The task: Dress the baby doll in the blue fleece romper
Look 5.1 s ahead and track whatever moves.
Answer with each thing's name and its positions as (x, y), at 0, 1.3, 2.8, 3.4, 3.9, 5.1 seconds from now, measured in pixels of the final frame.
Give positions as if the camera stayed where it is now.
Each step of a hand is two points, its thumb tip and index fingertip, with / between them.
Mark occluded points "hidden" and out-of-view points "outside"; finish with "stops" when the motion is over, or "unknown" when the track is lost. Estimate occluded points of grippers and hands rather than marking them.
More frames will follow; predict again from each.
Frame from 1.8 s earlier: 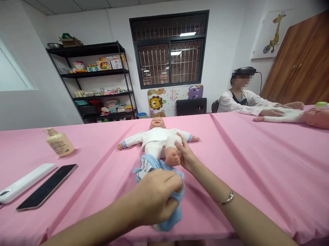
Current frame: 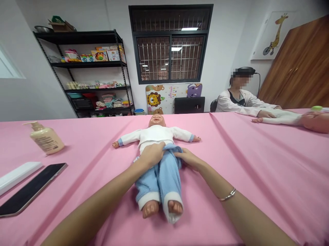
baby doll in white top: (157, 143) (158, 141) (150, 146) (153, 146) (157, 149) (155, 153)
blue fleece romper: (162, 172) (161, 165) (153, 161) (157, 163) (159, 165) (163, 168)
left hand: (165, 149)/(164, 149) (149, 142)/(150, 141) (133, 141)/(136, 141) (141, 146)/(142, 148) (139, 142)/(145, 140) (144, 151)/(140, 140)
right hand: (173, 155)/(170, 153) (168, 152)/(166, 151) (170, 141)/(167, 140) (170, 144)/(170, 143) (176, 144)/(169, 141) (103, 162)/(105, 154)

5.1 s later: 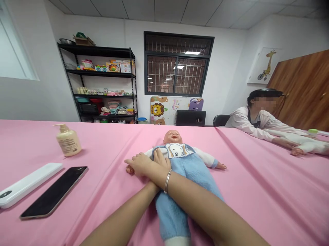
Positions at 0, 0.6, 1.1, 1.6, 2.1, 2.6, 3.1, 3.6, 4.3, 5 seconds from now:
blue fleece romper: (184, 176) (182, 179) (177, 178) (178, 179) (179, 178) (181, 179) (184, 186) stops
left hand: (165, 159)/(161, 147) (164, 150)/(164, 145) (158, 144)/(155, 138) (130, 149)/(128, 146) (158, 149)/(160, 146) (194, 156)/(195, 159) (199, 153)/(204, 147) (198, 151)/(199, 147) (195, 155)/(196, 143) (199, 159)/(201, 143)
right hand: (130, 165)/(131, 158) (158, 145)/(169, 147) (159, 132)/(159, 132) (171, 137)/(171, 135) (192, 155)/(190, 156) (198, 152)/(197, 155) (206, 147)/(207, 146) (197, 152)/(191, 144) (201, 149)/(199, 148) (199, 149)/(198, 150)

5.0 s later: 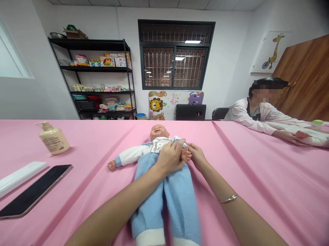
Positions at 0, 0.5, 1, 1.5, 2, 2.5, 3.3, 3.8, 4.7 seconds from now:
blue fleece romper: (167, 183) (166, 181) (165, 179) (162, 171) stops
left hand: (184, 157)/(185, 140) (192, 175)/(199, 167) (173, 156)/(171, 153) (147, 152)/(144, 156) (147, 154)/(146, 156) (145, 154)/(145, 151) (151, 156)/(155, 146) (146, 157)/(147, 153) (140, 154)/(143, 153)

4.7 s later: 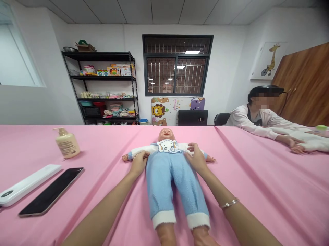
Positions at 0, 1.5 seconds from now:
right hand: (184, 152)/(187, 149) (187, 158)/(184, 158)

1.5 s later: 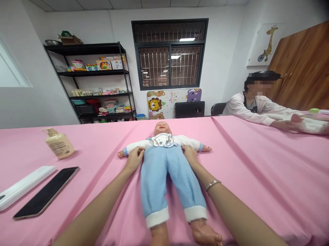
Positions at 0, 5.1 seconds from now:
baby doll in white top: (164, 152) (158, 147)
blue fleece romper: (167, 169) (163, 161)
left hand: (144, 151)/(145, 150) (140, 142)/(139, 138)
right hand: (182, 150)/(180, 150) (167, 139)/(173, 138)

